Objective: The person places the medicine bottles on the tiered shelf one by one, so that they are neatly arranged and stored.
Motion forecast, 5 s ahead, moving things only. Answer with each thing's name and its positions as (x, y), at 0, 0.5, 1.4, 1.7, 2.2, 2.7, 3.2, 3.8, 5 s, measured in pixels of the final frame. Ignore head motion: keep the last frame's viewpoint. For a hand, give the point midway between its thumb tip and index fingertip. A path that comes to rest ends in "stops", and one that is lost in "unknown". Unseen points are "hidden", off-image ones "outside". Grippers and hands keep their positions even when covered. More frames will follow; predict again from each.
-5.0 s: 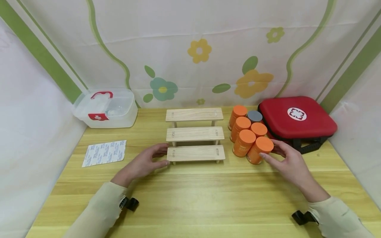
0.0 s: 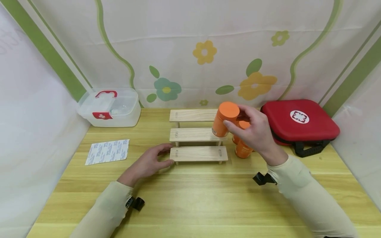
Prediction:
orange medicine bottle: (225, 119) (213, 115) (195, 108) (190, 106) (183, 102) (178, 103) stops
right hand: (230, 116) (217, 112) (196, 105) (191, 102) (184, 97) (177, 97) (175, 97) (177, 96) (213, 106)

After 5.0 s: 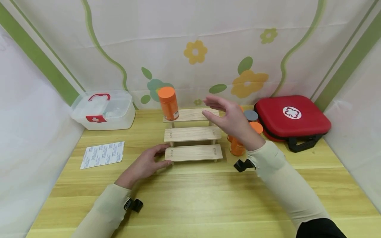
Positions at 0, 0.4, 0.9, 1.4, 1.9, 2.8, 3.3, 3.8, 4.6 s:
right hand: (205, 105) (216, 110) (229, 115) (243, 120) (255, 123) (259, 130) (257, 132) (257, 132) (260, 132)

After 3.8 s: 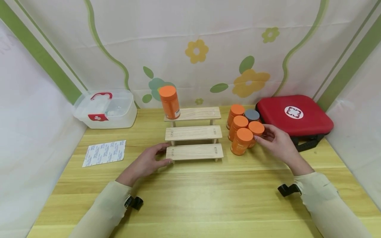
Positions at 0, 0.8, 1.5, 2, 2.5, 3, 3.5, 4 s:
orange medicine bottle: (255, 132) (257, 132) (262, 127) (266, 121) (266, 114) (259, 110) (248, 107) (236, 103)
right hand: (258, 132) (261, 131) (269, 127) (275, 120) (274, 113) (266, 109) (255, 104) (242, 101)

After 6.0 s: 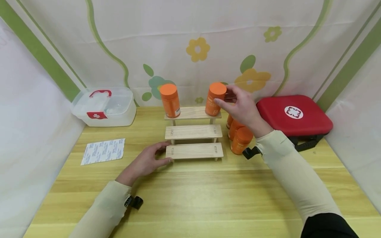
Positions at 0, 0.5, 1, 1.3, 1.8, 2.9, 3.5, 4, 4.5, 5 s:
right hand: (219, 95) (216, 95) (226, 101) (235, 108) (245, 119) (253, 137) (246, 138) (246, 138) (246, 138) (248, 139)

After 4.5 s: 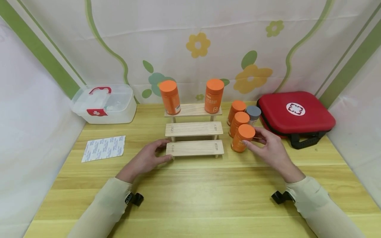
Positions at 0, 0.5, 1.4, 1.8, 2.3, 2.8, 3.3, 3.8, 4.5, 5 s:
orange medicine bottle: (243, 138) (244, 138) (240, 133) (229, 129) (215, 124) (199, 120) (186, 118) (179, 117) (173, 118) (173, 118)
right hand: (247, 136) (249, 136) (247, 132) (236, 127) (221, 124) (204, 119) (189, 116) (180, 115) (173, 115) (178, 118)

